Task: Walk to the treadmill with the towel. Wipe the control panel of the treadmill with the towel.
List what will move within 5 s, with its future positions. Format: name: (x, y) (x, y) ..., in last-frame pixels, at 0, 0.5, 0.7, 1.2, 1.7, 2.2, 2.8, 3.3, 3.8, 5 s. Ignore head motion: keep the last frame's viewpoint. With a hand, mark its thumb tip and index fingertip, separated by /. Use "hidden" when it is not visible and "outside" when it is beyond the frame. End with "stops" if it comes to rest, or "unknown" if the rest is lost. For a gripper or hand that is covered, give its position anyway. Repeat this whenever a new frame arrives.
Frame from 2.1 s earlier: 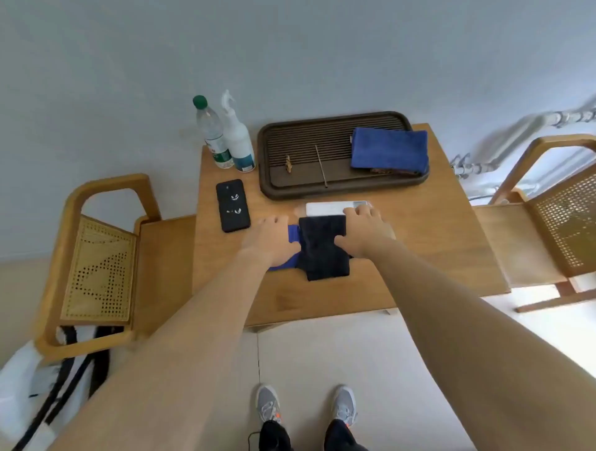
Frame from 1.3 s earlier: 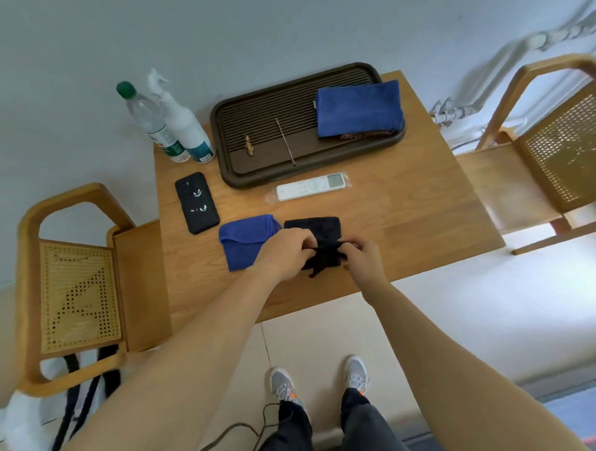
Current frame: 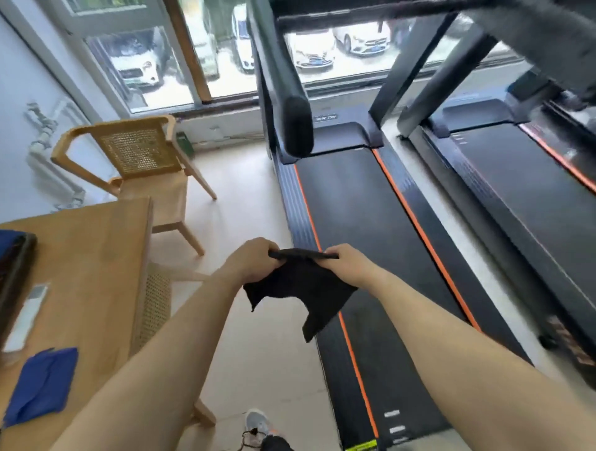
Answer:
black towel: (303, 282) (501, 235) (537, 196) (451, 109) outside outside outside outside outside outside
left hand: (281, 258)/(280, 267) (476, 186)/(471, 186) (510, 153)/(500, 153) (416, 86)/(424, 87) outside outside outside outside outside outside
right hand: (314, 257)/(323, 273) (534, 209)/(528, 222) (562, 176)/(577, 189) (480, 89)/(485, 91) outside outside outside outside outside outside

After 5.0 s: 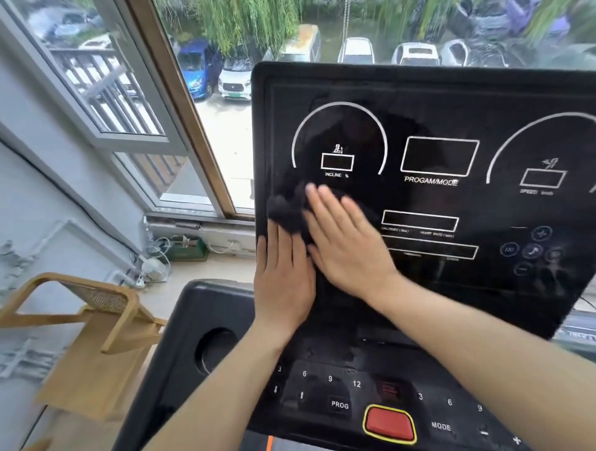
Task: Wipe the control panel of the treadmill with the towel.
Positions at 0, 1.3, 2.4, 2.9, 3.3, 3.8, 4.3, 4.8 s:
black towel: (296, 210) (520, 197) (592, 159) (566, 258) (481, 303) (379, 292) (346, 286) (470, 307)
left hand: (302, 254)/(288, 222) (479, 249)/(489, 199) (539, 215)/(558, 166) (514, 297)/(531, 273) (452, 315)/(456, 319) (357, 307)/(360, 302) (328, 302)/(331, 297) (446, 315)/(454, 308)
right hand: (311, 239)/(308, 197) (499, 234)/(554, 201) (550, 211)/outside (548, 292)/(563, 264) (493, 326)/(488, 309) (397, 308)/(392, 301) (365, 301)/(360, 301) (489, 319)/(487, 310)

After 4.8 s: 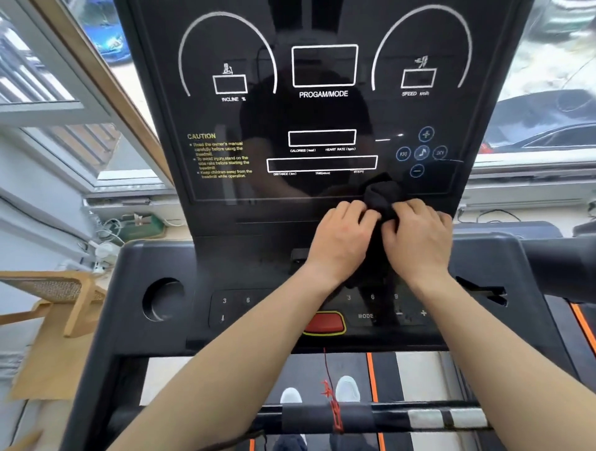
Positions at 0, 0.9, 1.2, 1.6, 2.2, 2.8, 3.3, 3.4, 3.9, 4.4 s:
black towel: (380, 214) (354, 206) (407, 195) (235, 188) (412, 191) (418, 264) (392, 301) (397, 279) (359, 295) (230, 296)
left hand: (360, 224)/(368, 217) (333, 217)/(338, 214) (372, 207)/(384, 200) (207, 199)/(216, 191) (382, 196)/(390, 189) (383, 258)/(396, 251) (374, 299)/(374, 295) (374, 277)/(378, 273) (348, 299)/(342, 297) (216, 307)/(213, 311)
right hand: (395, 221)/(395, 215) (366, 224)/(358, 213) (426, 202)/(421, 184) (259, 190)/(253, 188) (435, 195)/(432, 185) (451, 260)/(441, 240) (405, 301)/(408, 298) (409, 279)/(412, 273) (367, 296)/(375, 296) (238, 309)/(242, 305)

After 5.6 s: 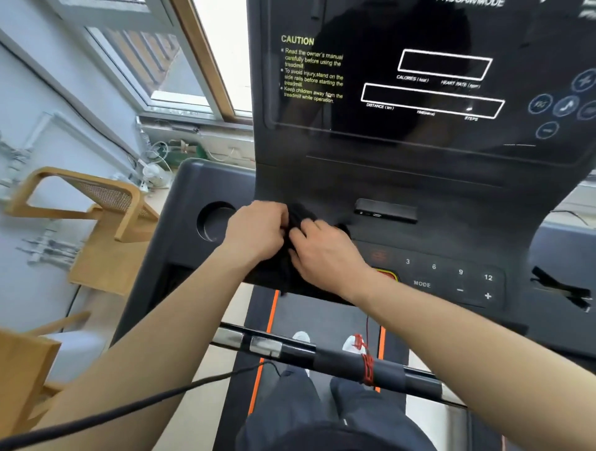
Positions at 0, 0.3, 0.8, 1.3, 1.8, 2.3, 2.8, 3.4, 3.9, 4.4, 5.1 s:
black towel: (290, 237) (334, 202) (459, 240) (288, 212) (300, 240) (281, 233) (280, 240) (460, 299) (389, 213) (424, 242) (391, 240)
left hand: (277, 227)/(282, 224) (320, 191)/(320, 187) (445, 233)/(447, 231) (277, 205)/(277, 205) (289, 238)/(288, 230) (267, 222)/(266, 217) (269, 250)/(273, 245) (453, 302)/(461, 296) (371, 200)/(373, 194) (396, 233)/(403, 229) (368, 237)/(365, 242)
right hand: (301, 246)/(305, 242) (353, 199)/(354, 197) (470, 241)/(477, 244) (299, 225)/(302, 217) (312, 234)/(326, 231) (297, 230)/(308, 220) (289, 257)/(297, 249) (465, 315)/(479, 315) (406, 201)/(411, 197) (446, 247)/(448, 236) (412, 253)/(401, 241)

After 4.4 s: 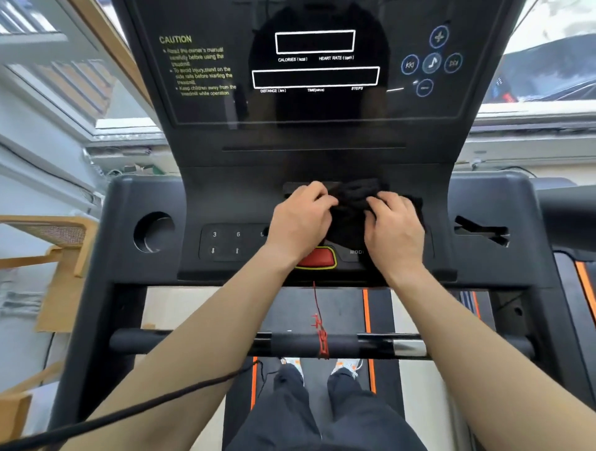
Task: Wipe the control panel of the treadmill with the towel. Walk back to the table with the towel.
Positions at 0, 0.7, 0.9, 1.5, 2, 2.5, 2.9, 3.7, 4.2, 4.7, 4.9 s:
black towel: (352, 212) (321, 216) (354, 212) (333, 186) (299, 154) (201, 286) (198, 438) outside hidden hidden hidden
left hand: (322, 208)/(330, 204) (300, 218)/(297, 223) (323, 208)/(323, 214) (300, 179)/(305, 174) (259, 151)/(269, 151) (182, 262)/(181, 266) (183, 435)/(192, 421) outside unknown
right hand: (373, 213)/(374, 203) (342, 225)/(333, 216) (375, 211)/(371, 197) (364, 184)/(362, 178) (329, 158)/(325, 151) (204, 266)/(201, 255) (196, 424)/(185, 372) outside unknown

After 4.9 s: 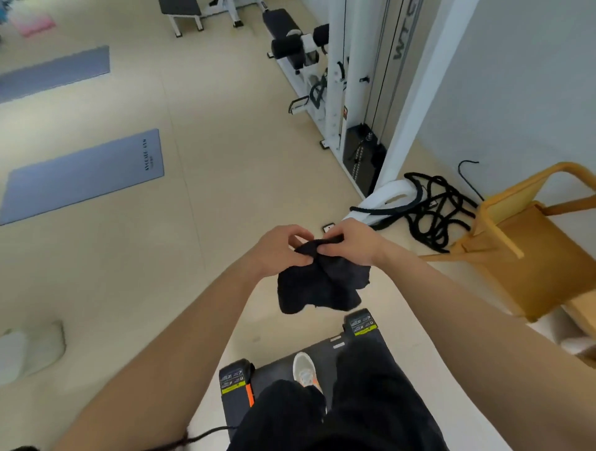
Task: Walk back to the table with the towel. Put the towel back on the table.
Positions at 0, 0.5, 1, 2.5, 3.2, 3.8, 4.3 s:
black towel: (322, 277) (365, 188) (463, 179) outside outside outside outside
left hand: (309, 260)/(314, 241) (360, 160)/(354, 170) (440, 158)/(439, 158) outside outside outside outside
right hand: (319, 248)/(331, 256) (389, 175)/(398, 178) (487, 179)/(491, 190) outside outside outside outside

